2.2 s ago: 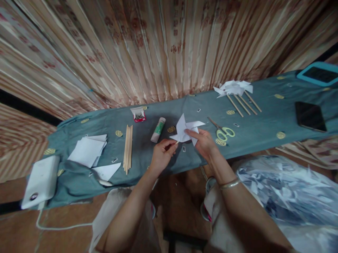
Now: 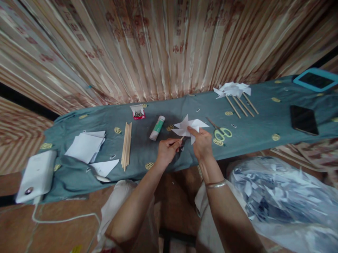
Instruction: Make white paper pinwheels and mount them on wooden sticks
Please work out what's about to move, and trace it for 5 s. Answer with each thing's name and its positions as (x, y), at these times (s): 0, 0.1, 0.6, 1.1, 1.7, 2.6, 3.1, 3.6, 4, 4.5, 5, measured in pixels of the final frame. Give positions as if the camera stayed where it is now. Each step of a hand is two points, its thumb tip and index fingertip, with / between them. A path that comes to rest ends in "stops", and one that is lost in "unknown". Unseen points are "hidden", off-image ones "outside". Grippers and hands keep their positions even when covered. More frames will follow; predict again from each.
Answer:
white paper pinwheel: (189, 129) (189, 128) (189, 129) (190, 132) (186, 137) (182, 134) (178, 131) stops
wooden stick: (178, 144) (178, 144) (179, 145) (169, 139) hidden hidden hidden hidden hidden hidden hidden
left hand: (182, 142)/(184, 142) (181, 142)/(184, 142) (183, 141)/(184, 144) (170, 137)/(173, 129) (185, 138)/(182, 131) (184, 138)/(180, 129) (181, 133)/(176, 127) stops
right hand: (187, 128)/(189, 126) (189, 127)/(189, 125) (185, 128)/(188, 128) (189, 132)/(192, 132) (185, 140)/(184, 135) (183, 135)/(186, 135) (180, 130)/(181, 130) (186, 125)/(188, 126) (185, 131)/(186, 130) (181, 132)/(181, 132) (180, 132)/(181, 134)

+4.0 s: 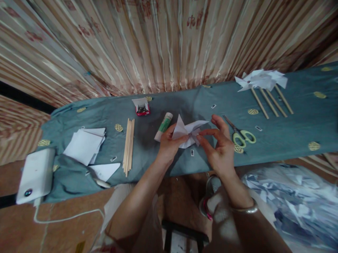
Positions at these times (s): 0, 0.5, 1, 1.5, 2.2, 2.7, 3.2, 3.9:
white paper pinwheel: (189, 134) (188, 133) (187, 134) (187, 136) (190, 140) (193, 143) (202, 144) (198, 148)
left hand: (192, 135)/(186, 126) (192, 136)/(185, 126) (192, 136)/(186, 126) (189, 138)/(186, 129) (191, 142)/(187, 132) (195, 145)/(190, 132) (188, 150)/(190, 143) (194, 151)/(193, 151)
right hand: (199, 136)/(199, 135) (193, 136)/(193, 135) (192, 137)/(193, 138) (192, 140)/(193, 141) (213, 134)/(203, 135) (193, 147)/(196, 146) (203, 146)/(204, 143) (198, 150)/(196, 147)

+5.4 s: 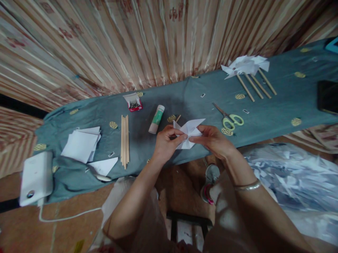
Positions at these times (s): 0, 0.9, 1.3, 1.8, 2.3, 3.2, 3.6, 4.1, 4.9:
white paper pinwheel: (189, 134) (189, 135) (189, 134) (190, 130) (188, 132) (187, 132) (178, 127) (174, 124) (180, 128)
left hand: (187, 136)/(185, 138) (186, 135)/(184, 137) (186, 136)/(185, 137) (191, 134)/(178, 119) (187, 134)/(184, 132) (186, 134)/(185, 133) (179, 128)/(177, 127) (174, 125)/(171, 125) (182, 128)/(180, 127)
right hand: (188, 140)/(188, 136) (189, 139)/(190, 137) (188, 137)/(188, 137) (189, 132)/(188, 134) (187, 133)/(187, 134) (188, 133)/(187, 135) (208, 118)/(204, 117) (199, 129)/(192, 126) (197, 136)/(194, 135)

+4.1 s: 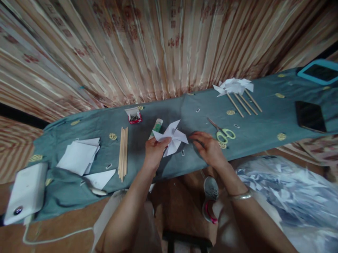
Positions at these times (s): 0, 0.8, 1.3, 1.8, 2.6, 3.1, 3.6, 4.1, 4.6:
white paper pinwheel: (172, 138) (178, 142) (183, 144) (183, 144) (184, 146) (184, 147) (187, 151) stops
left hand: (172, 138)/(169, 138) (179, 142)/(177, 141) (186, 145)/(184, 145) (187, 145)/(183, 146) (188, 146)/(184, 146) (189, 148)/(185, 146) (190, 151)/(186, 150) (189, 151)/(186, 150) (187, 149)/(184, 149)
right hand: (195, 142)/(189, 139) (193, 149)/(191, 149) (187, 147)/(186, 147) (187, 147)/(187, 147) (187, 147)/(187, 148) (188, 148)/(188, 147) (189, 151)/(190, 150) (185, 153)/(187, 148) (186, 149)/(186, 148)

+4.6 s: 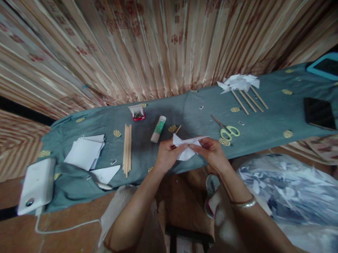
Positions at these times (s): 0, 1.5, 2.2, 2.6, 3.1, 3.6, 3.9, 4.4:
white paper pinwheel: (189, 146) (185, 150) (180, 149) (179, 149) (199, 137) (197, 150) (195, 171) (214, 177)
wooden stick: (167, 146) (167, 146) (167, 146) (167, 146) (167, 144) (174, 140) (181, 156) (195, 176)
small metal thumbtack: (189, 145) (186, 151) (180, 149) (179, 149) (199, 137) (197, 150) hidden hidden
left hand: (191, 145)/(188, 146) (189, 151)/(184, 146) (183, 149)/(180, 145) (181, 149)/(178, 143) (169, 140)/(170, 137) (175, 141)/(179, 138) (187, 150)/(190, 149) (203, 176)/(199, 187)
right hand: (190, 145)/(190, 144) (186, 152)/(185, 145) (180, 152)/(178, 144) (179, 151)/(180, 147) (198, 140)/(200, 134) (198, 152)/(198, 149) (198, 171)/(196, 171) (231, 177)/(223, 172)

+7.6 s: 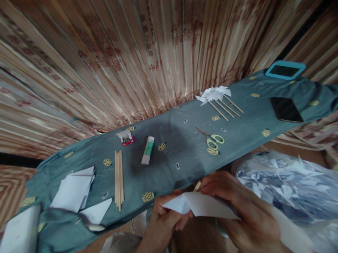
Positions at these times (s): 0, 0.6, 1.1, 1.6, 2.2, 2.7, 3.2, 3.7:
white paper pinwheel: (198, 205) (199, 206) (199, 207) (199, 202) (186, 176) (168, 186) (170, 180) (170, 179)
wooden stick: hidden (190, 203) (190, 204) (190, 202) (177, 199) (174, 233) (177, 225) (183, 221)
right hand: (214, 205)/(205, 196) (215, 206)/(204, 197) (214, 205)/(204, 196) (217, 201)/(204, 196) (186, 179)/(189, 177) (168, 185)/(173, 181) (173, 177)/(171, 177) (172, 177)/(173, 173)

